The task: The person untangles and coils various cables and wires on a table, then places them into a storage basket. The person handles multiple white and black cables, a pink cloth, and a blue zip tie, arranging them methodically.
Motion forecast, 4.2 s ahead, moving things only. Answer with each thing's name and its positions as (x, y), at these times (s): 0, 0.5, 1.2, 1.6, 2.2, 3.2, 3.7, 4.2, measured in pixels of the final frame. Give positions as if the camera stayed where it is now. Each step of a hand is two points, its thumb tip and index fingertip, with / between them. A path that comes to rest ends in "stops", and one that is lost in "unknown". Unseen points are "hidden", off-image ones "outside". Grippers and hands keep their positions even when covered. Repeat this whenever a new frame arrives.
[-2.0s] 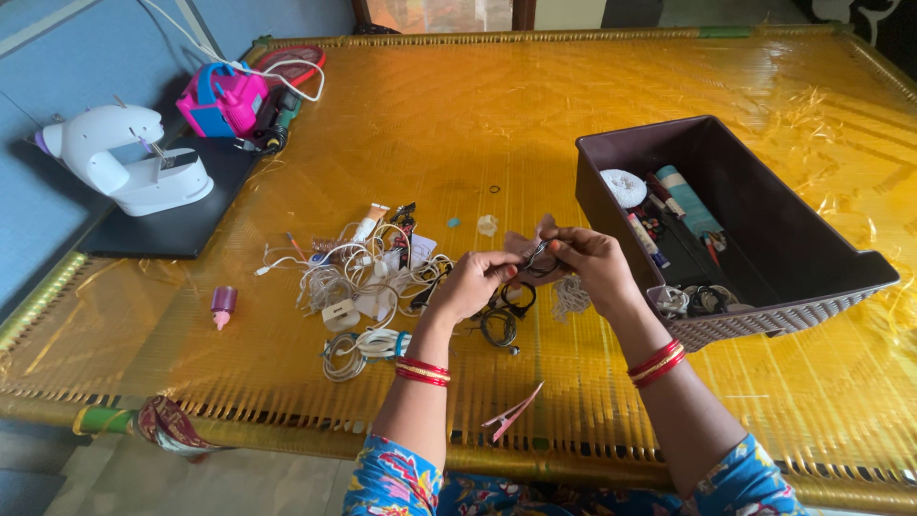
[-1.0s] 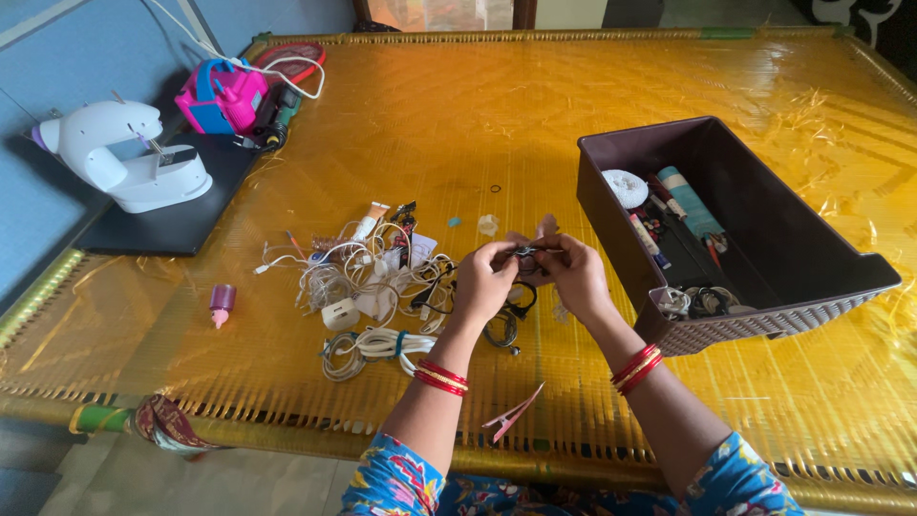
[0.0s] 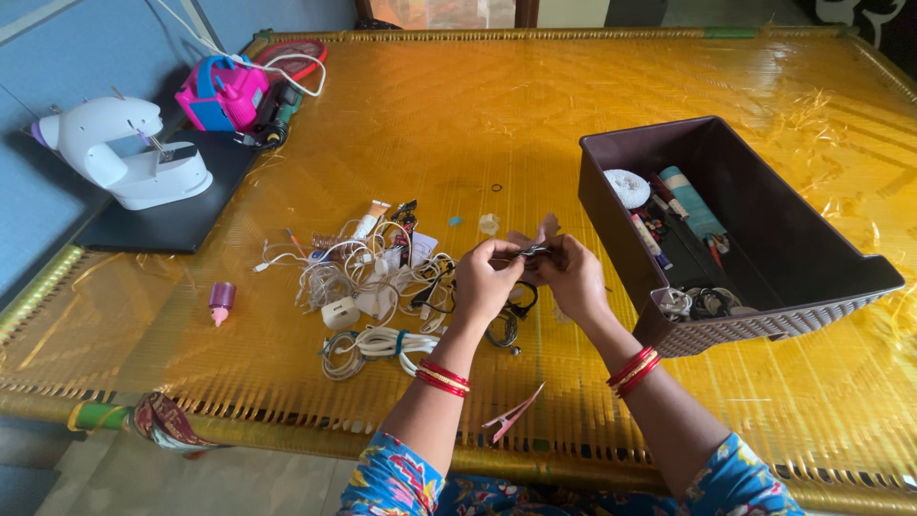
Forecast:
black cable with silver plug: (532, 252) (525, 252) (525, 253) (518, 248) (562, 233) (699, 288) (694, 301) (694, 301)
left hand: (520, 258)/(516, 251) (515, 254)/(518, 247) (533, 265)/(533, 248) (528, 253)/(527, 247) (526, 244)/(539, 236) (502, 223)/(511, 223) (464, 224)/(470, 220) (497, 245)/(498, 248)
right hand: (542, 264)/(542, 249) (544, 254)/(539, 248) (553, 246)/(557, 237) (541, 254)/(542, 234) (579, 233)/(579, 217) (692, 263)/(692, 253) (519, 301)/(524, 296) (522, 278)/(525, 271)

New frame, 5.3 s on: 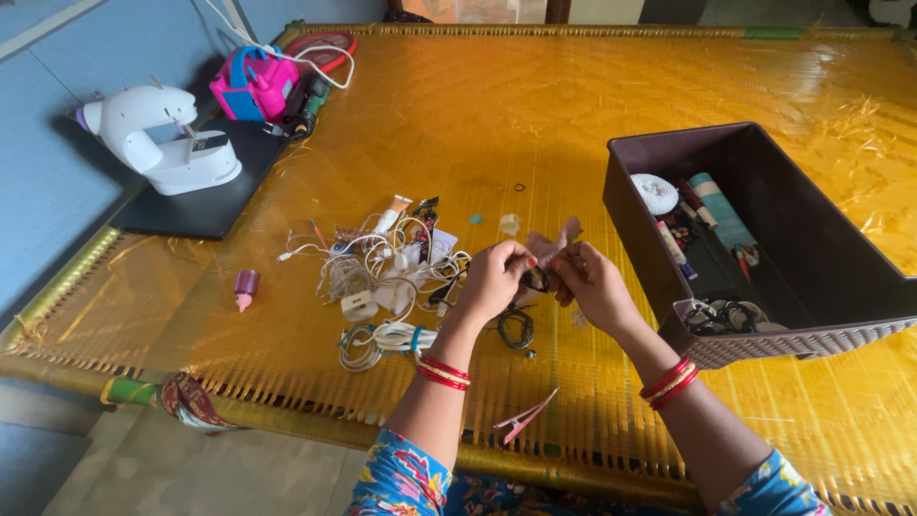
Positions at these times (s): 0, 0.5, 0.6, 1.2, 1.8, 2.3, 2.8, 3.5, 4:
thin black USB cable: (537, 275) (536, 266) (534, 264) (556, 258) (551, 253) (545, 255) (546, 255) (545, 256) (529, 253)
left hand: (533, 255)/(531, 255) (532, 246)/(523, 248) (528, 241)/(520, 248) (535, 257)/(542, 270) (530, 258)/(525, 258) (523, 244)/(528, 257) (533, 243)/(532, 262) (488, 224)/(492, 247) (482, 223)/(478, 210)
right hand: (557, 264)/(556, 265) (548, 268)/(540, 265) (544, 279)/(538, 263) (593, 242)/(582, 246) (596, 242)/(589, 242) (580, 248)/(575, 249) (572, 251)/(562, 247) (617, 231)/(604, 256) (562, 232)/(554, 247)

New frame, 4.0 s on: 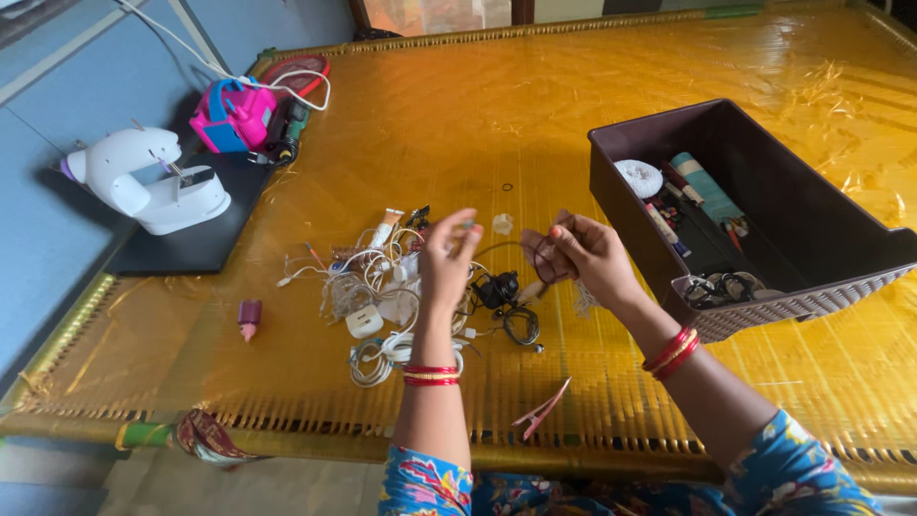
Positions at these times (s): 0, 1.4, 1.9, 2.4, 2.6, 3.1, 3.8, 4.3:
thin black USB cable: (527, 255) (500, 244) (483, 248) (483, 230) (515, 232) (553, 249) (550, 262) (510, 261)
pink cloth: (547, 254) (540, 241) (500, 281) (539, 274) (571, 268) (578, 272) (583, 262) (594, 256)
left hand: (477, 231)/(472, 218) (475, 232)/(487, 227) (484, 241)/(491, 248) (446, 229)/(453, 228) (472, 236)/(470, 226) (541, 250)/(545, 247) (565, 278)/(562, 254) (565, 268)/(568, 261)
right hand: (557, 231)/(550, 246) (567, 201)/(575, 207) (513, 250)/(520, 235) (553, 255)/(560, 238) (578, 230)/(588, 217) (576, 225)/(587, 223) (606, 215)/(569, 216) (575, 231)/(570, 226)

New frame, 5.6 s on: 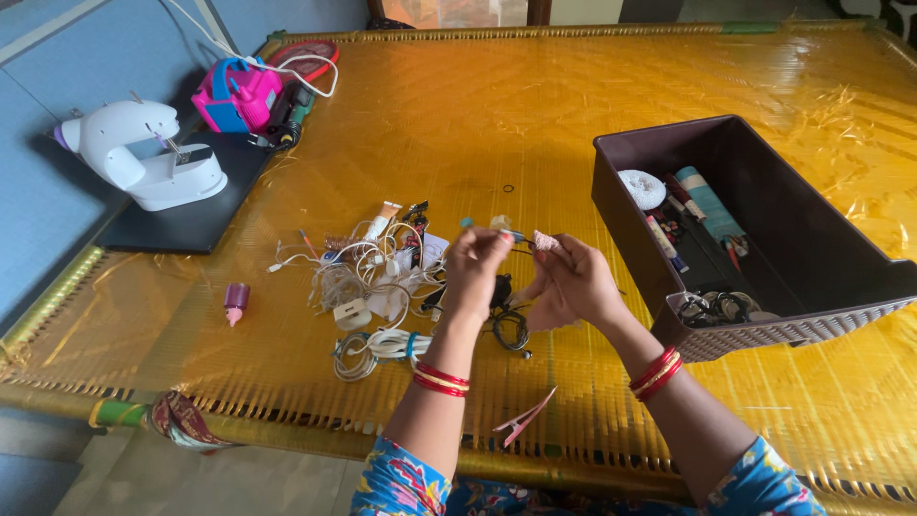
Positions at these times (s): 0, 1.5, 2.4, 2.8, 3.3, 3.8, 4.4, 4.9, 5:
thin black USB cable: (516, 244) (488, 241) (500, 247) (480, 227) (508, 231) (531, 264) (533, 289) (534, 257) (531, 260)
pink cloth: (547, 287) (448, 298) (504, 301) (525, 275) (515, 293) stops
left hand: (507, 238)/(503, 241) (490, 237)/(491, 228) (495, 250)/(508, 231) (465, 229)/(471, 222) (493, 233)/(499, 229) (504, 239)/(509, 234) (522, 270)/(526, 241) (523, 272)/(531, 276) (518, 265)/(531, 268)
right hand: (541, 256)/(537, 255) (510, 237)/(502, 222) (522, 254)/(517, 247) (553, 237)/(549, 222) (523, 250)/(524, 240) (569, 218)/(553, 222) (533, 266)/(528, 261) (554, 238)/(552, 231) (548, 242)/(546, 236)

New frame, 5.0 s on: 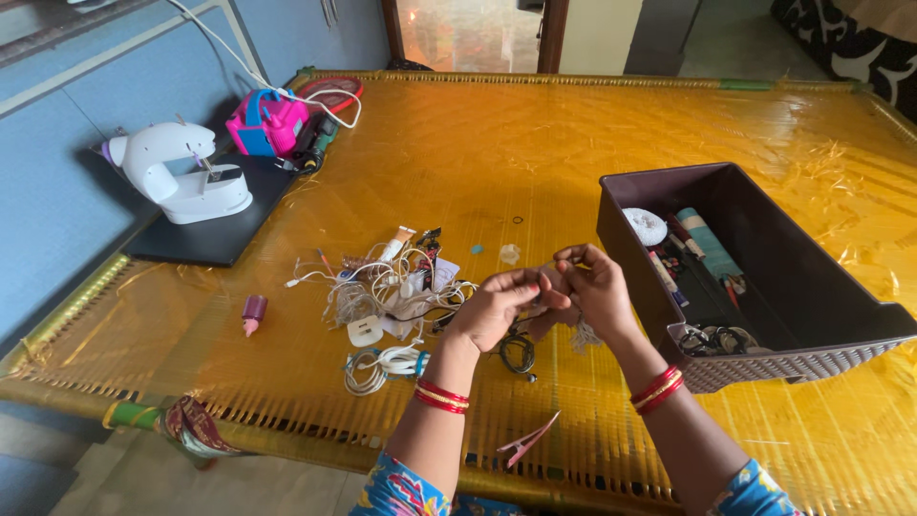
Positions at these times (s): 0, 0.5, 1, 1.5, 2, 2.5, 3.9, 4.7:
thin black USB cable: (547, 281) (506, 276) (542, 276) (553, 269) (538, 278) (528, 279) (561, 294) (532, 269)
left hand: (535, 284)/(547, 287) (486, 247)/(489, 237) (540, 288)/(549, 265) (545, 282)/(548, 279) (525, 269)/(547, 276) (507, 261)/(527, 264) (554, 289)/(563, 313) (519, 259)/(528, 277)
right hand: (563, 265)/(561, 259) (515, 311)/(509, 308) (574, 259)/(566, 275) (583, 258)/(572, 268) (569, 262)/(555, 273) (554, 277)/(538, 281) (575, 273)/(572, 266) (543, 278)/(536, 279)

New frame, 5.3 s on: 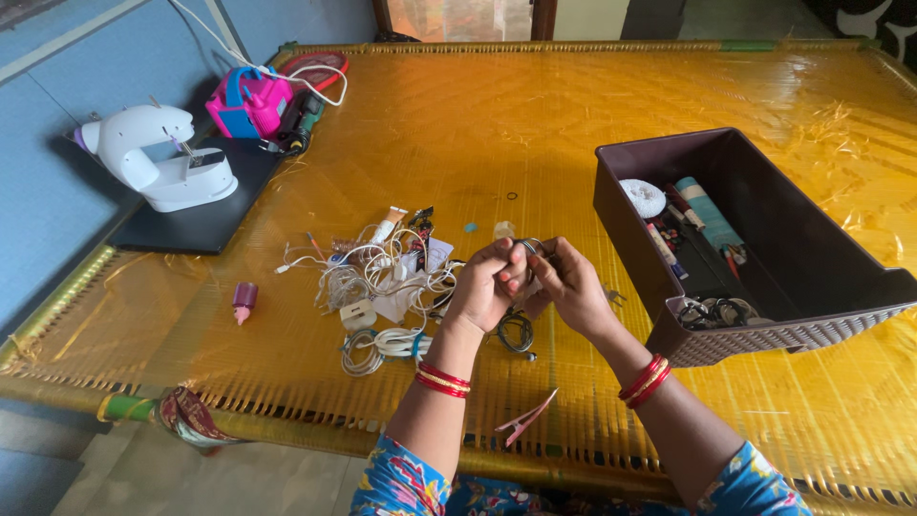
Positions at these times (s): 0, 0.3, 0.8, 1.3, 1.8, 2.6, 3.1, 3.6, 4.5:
thin black USB cable: (527, 251) (489, 239) (502, 259) (525, 269) (529, 271) (525, 266) (534, 265) (536, 253) (526, 258)
left hand: (508, 253)/(509, 251) (459, 227)/(471, 238) (495, 231)/(513, 236) (517, 250)/(535, 261) (527, 253)/(540, 272) (512, 244)/(533, 252) (522, 252)/(537, 250) (533, 260)/(540, 243) (526, 259)/(521, 247)
right hand: (537, 260)/(534, 262) (531, 274)/(522, 263) (514, 287)/(516, 273) (525, 285)/(535, 262) (532, 273)/(536, 257) (543, 259)/(548, 257) (552, 252)/(554, 252) (564, 248)/(564, 247) (551, 255)/(551, 250)

